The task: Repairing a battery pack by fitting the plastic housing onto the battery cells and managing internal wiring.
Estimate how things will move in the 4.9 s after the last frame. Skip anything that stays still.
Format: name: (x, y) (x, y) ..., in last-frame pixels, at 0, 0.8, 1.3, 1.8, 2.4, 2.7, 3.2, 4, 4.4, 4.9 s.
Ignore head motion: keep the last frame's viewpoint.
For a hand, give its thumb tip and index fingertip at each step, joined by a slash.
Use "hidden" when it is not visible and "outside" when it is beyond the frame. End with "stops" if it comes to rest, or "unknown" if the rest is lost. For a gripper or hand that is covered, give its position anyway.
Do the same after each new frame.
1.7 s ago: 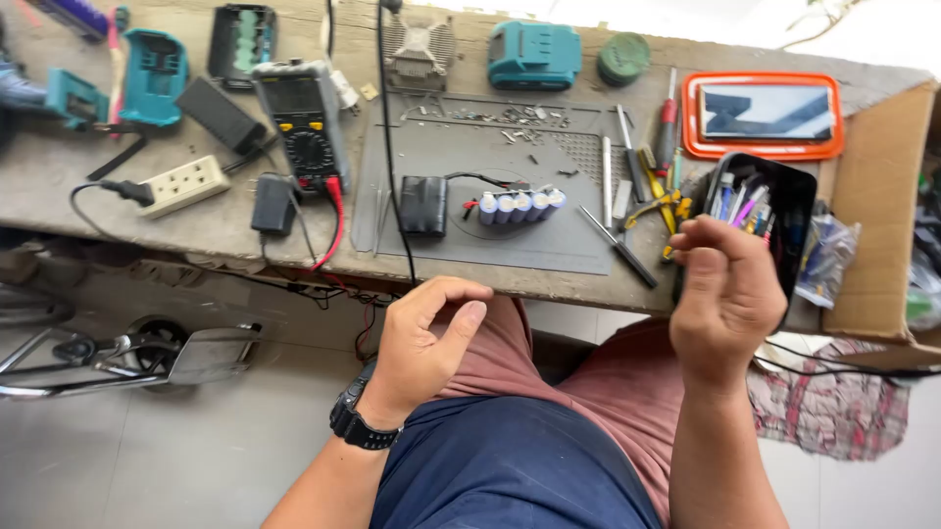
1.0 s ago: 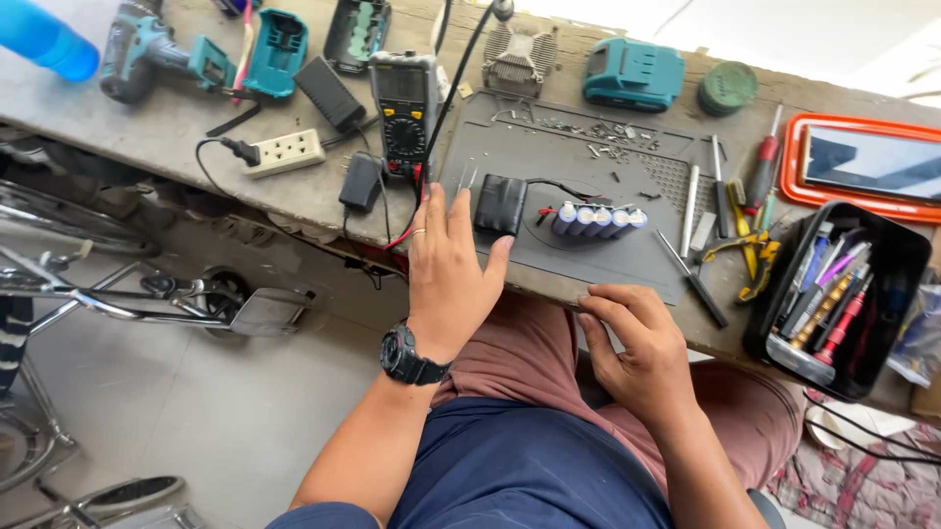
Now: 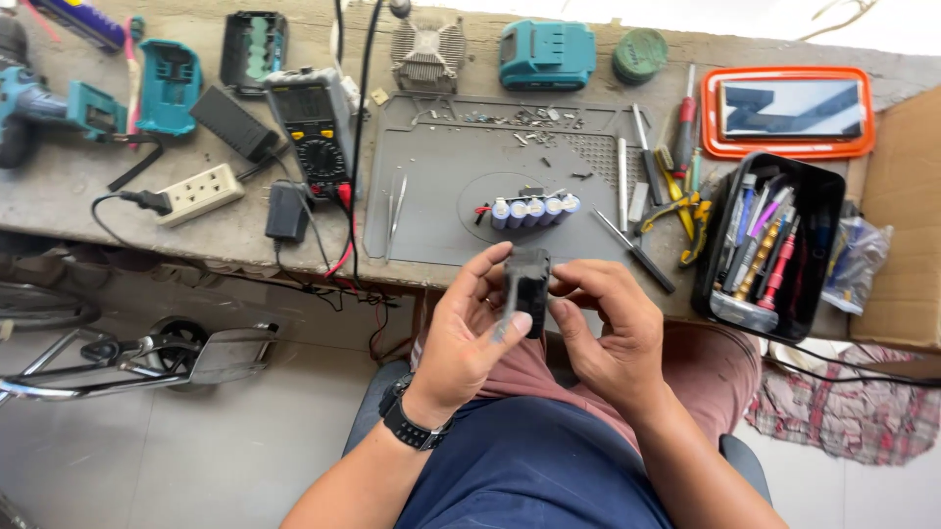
black tape-wrapped battery pack with wire lead: (526, 289) (588, 315) (596, 327) (609, 292) (616, 275) (621, 271) (610, 266) (661, 296) (679, 286) (668, 302)
left hand: (530, 318)/(506, 244) (584, 351)/(572, 271) (592, 334)/(601, 291) (579, 283)/(606, 268) (579, 246)/(619, 260) (584, 241)/(624, 266) (613, 296)/(598, 235) (646, 306)/(682, 277) (664, 321)/(692, 294) (651, 308)/(668, 301)
right hand: (557, 296)/(558, 269) (628, 300)/(619, 294) (636, 303)/(630, 303) (659, 292)/(653, 282) (664, 292)/(656, 278) (665, 291)/(657, 275) (658, 285)/(649, 273) (635, 303)/(654, 258) (673, 303)/(663, 251) (647, 323)/(669, 278)

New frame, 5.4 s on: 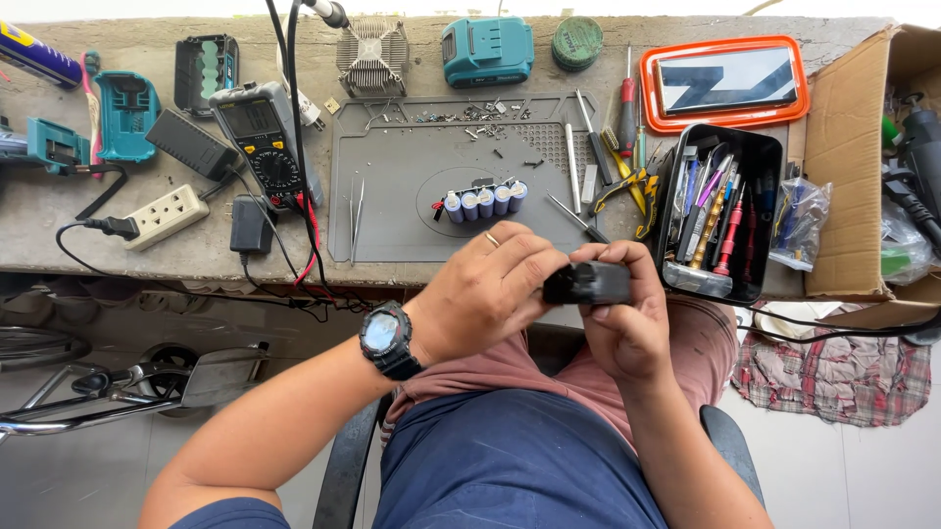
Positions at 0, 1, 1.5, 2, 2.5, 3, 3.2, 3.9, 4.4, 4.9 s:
black tape-wrapped battery pack with wire lead: (588, 284) (564, 290) (587, 286) (579, 285) (572, 287) (563, 287) (566, 283) (564, 283) (528, 268) (534, 287)
left hand: (557, 283)/(565, 257) (564, 283)/(564, 225) (545, 258)/(572, 244) (561, 278)/(573, 267) (542, 272)/(557, 269) (537, 269)/(552, 265) (541, 276)/(551, 275) (540, 267)/(547, 263) (556, 315)/(537, 225) (559, 329)/(557, 237)
right hand: (589, 310)/(609, 265) (585, 291)/(545, 272) (607, 263)/(563, 302) (596, 263)/(548, 254) (590, 265)/(552, 254) (586, 270)/(549, 262) (589, 263)/(553, 254) (593, 264)/(559, 253) (573, 272)/(575, 241) (571, 285)/(560, 284)

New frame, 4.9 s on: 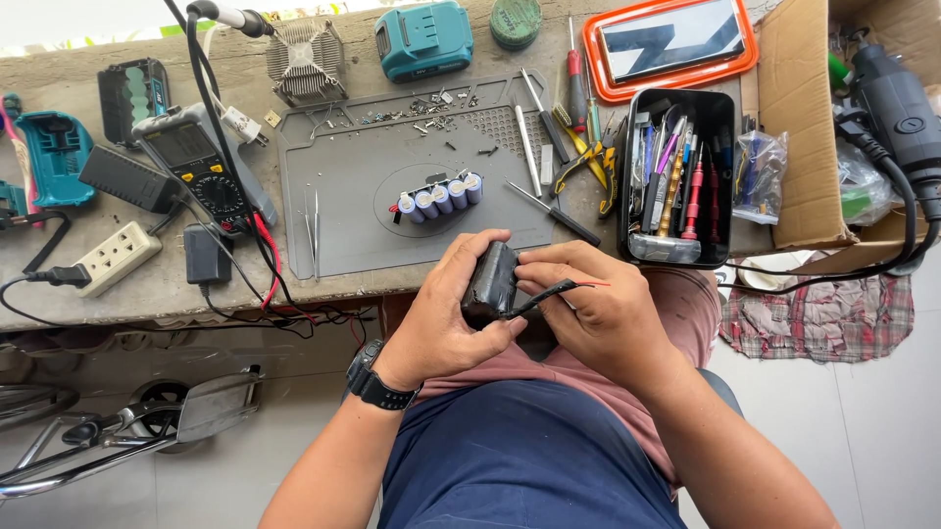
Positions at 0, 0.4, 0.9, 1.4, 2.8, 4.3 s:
black tape-wrapped battery pack with wire lead: (491, 284) (495, 288) (485, 289) (475, 298) (498, 300) (499, 302)
left hand: (523, 323)/(509, 229) (526, 322)/(519, 236) (514, 325)/(511, 241) (493, 338)/(500, 249) (523, 340)/(523, 253) (518, 360)/(526, 260)
right hand: (527, 277)/(516, 278) (518, 276)/(515, 279) (521, 286)/(510, 292) (513, 300)/(506, 301) (521, 290)/(528, 298) (572, 230)/(557, 243)

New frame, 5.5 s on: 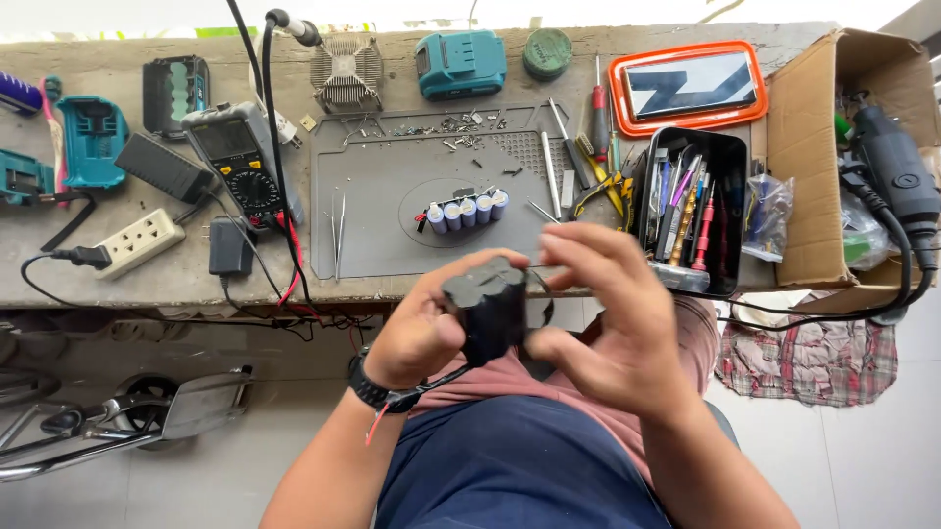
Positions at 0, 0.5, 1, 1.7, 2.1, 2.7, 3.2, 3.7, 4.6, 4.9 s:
black tape-wrapped battery pack with wire lead: (488, 309) (470, 229) (449, 173) (417, 236) (503, 349) (458, 313) (450, 277) (391, 210) (470, 285) (478, 302)
strip of black electrical tape: (545, 301) (525, 238) (506, 271) (540, 277) (657, 217) (527, 280) (520, 276) (445, 362) (844, 170) (648, 225)
left hand: (451, 336)/(522, 263) (443, 193)/(494, 202) (408, 139)/(441, 151) (412, 207)/(405, 195) (514, 400)/(530, 326) (434, 294)/(495, 254) (449, 269)/(471, 234) (390, 192)/(363, 178) (463, 247)/(480, 256) (462, 259)/(491, 265)
right hand: (527, 340)/(549, 246) (538, 247)/(526, 240) (521, 300)/(508, 297) (618, 286)/(605, 319) (777, 121)/(745, 128) (489, 311)/(482, 236) (505, 269)/(501, 267) (453, 384)/(461, 384) (875, 197)/(846, 230) (701, 168)/(725, 198)

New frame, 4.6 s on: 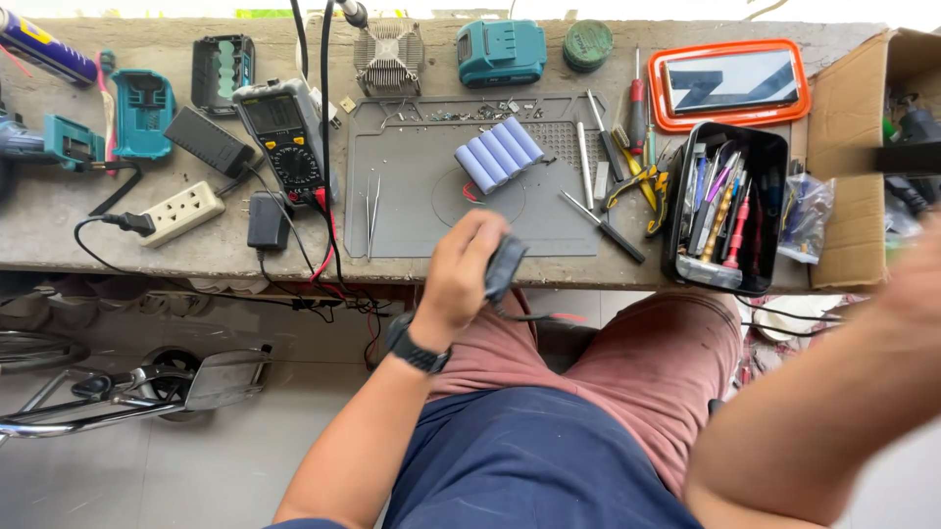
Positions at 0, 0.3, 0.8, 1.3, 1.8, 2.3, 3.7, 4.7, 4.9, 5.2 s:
black tape-wrapped battery pack with wire lead: (503, 267) (511, 282) (584, 327) (560, 280) (576, 321) (484, 319) (579, 316) (560, 252) (574, 252) (580, 256)
strip of black electrical tape: (900, 157) (693, 208) (641, 230) (586, 237) (608, 283) (509, 276) (856, 115) (811, 118) stops
left hand: (498, 229)/(513, 240) (498, 240)/(526, 247) (606, 290)/(609, 293) (552, 230)/(572, 239) (584, 283)/(598, 292) (507, 268)/(510, 285) (601, 271)/(633, 272) (539, 234)/(554, 241) (551, 241)/(557, 236) (561, 244)/(568, 228)
right hand: (932, 184)/(897, 220) (751, 152)/(773, 183) (605, 220)/(626, 217) (617, 268)/(603, 239) (591, 285)/(565, 252) (536, 288)/(500, 249) (822, 125)/(833, 116) (586, 256)/(590, 238) (613, 239)/(604, 226) (617, 229)/(606, 222)

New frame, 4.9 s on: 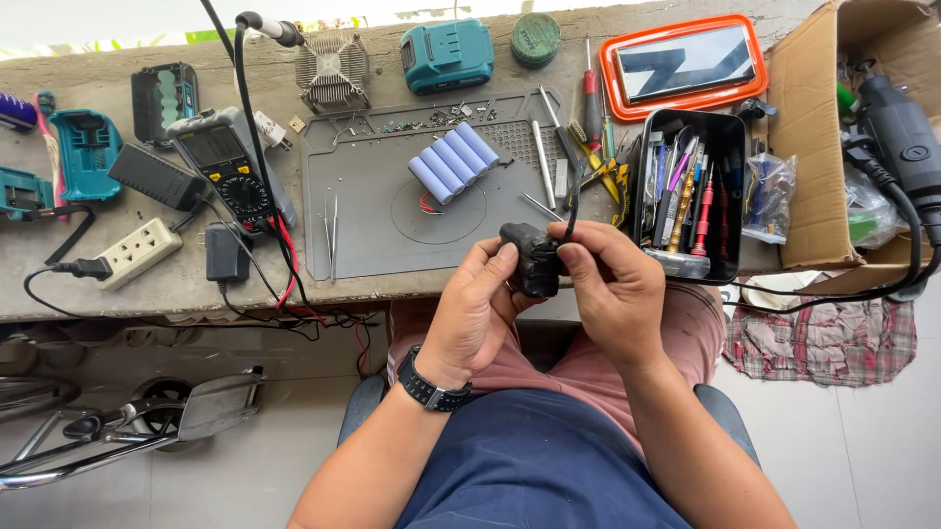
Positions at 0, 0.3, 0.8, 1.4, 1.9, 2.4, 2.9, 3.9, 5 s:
black tape-wrapped battery pack with wire lead: (532, 259) (538, 261) (528, 261) (541, 267) (526, 245) (521, 254) (515, 254) (513, 258) (525, 280)
left hand: (510, 248)/(517, 241) (518, 251)/(526, 233) (522, 273)/(505, 225) (558, 301)/(527, 230) (529, 271)/(501, 222) (494, 294)/(514, 229) (498, 295)/(503, 224) (474, 240)/(537, 234) (508, 262)/(527, 272)
right hand: (567, 243)/(557, 230) (572, 232)/(561, 225) (585, 234)/(577, 224) (584, 239)/(574, 224) (584, 255)/(578, 226) (547, 276)/(555, 254) (542, 275)/(550, 260) (534, 292)/(536, 232) (548, 259)/(541, 260)

